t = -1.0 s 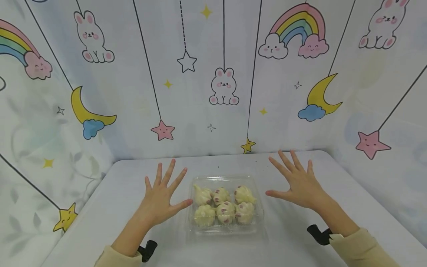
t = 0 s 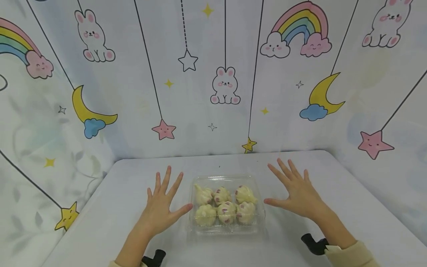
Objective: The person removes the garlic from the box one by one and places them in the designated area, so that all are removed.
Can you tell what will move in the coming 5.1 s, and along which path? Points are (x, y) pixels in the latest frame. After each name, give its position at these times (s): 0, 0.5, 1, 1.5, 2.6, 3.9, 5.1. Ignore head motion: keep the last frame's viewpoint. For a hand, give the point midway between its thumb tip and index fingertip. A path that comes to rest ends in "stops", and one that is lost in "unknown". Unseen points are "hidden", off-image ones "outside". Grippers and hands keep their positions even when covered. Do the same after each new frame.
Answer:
left hand: (189, 191) (189, 193) (189, 196) (191, 198) (197, 209) (200, 210) (197, 208)

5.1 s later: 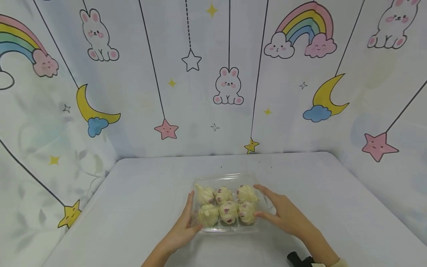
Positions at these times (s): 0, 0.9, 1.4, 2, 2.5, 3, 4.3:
clear plastic clamshell box: (228, 204) (228, 203) (229, 202) (229, 199) stops
right hand: (256, 200) (255, 195) (261, 186) (262, 165) (264, 155) (257, 158) (252, 167)

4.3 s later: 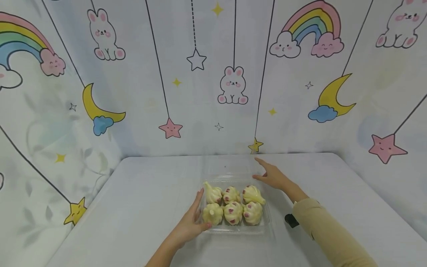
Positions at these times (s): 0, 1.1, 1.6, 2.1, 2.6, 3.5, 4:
right hand: (256, 168) (259, 167) (261, 170) (257, 173) (249, 178) (234, 186) (225, 187)

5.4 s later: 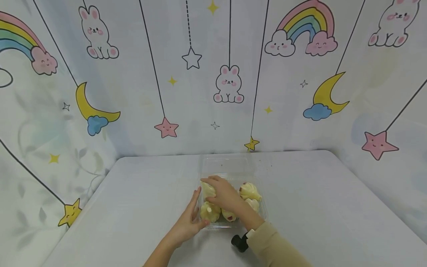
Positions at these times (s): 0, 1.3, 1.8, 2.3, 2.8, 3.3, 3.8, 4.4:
garlic bulb: (210, 191) (208, 191) (208, 191) (208, 189) (210, 189) (213, 189) (219, 189) (227, 188)
right hand: (205, 191) (205, 191) (204, 191) (204, 189) (206, 187) (210, 186) (216, 187) (224, 187)

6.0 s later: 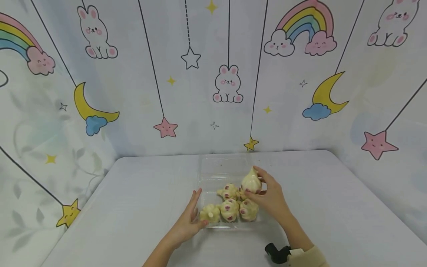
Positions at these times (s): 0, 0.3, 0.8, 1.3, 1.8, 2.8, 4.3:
garlic bulb: (252, 183) (257, 180) (266, 178) (271, 178) (272, 182) (271, 185) (271, 187)
right hand: (251, 181) (257, 179) (266, 175) (272, 175) (273, 179) (271, 181) (275, 173)

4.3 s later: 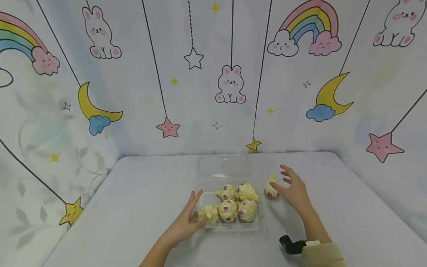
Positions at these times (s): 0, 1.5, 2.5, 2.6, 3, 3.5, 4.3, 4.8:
garlic bulb: (228, 193) (228, 193) (228, 193) (228, 193) (225, 193) (222, 193) (223, 183) (227, 179)
right hand: (278, 174) (237, 181) (224, 188) (223, 189) (222, 191) (220, 193) (222, 184) (227, 181)

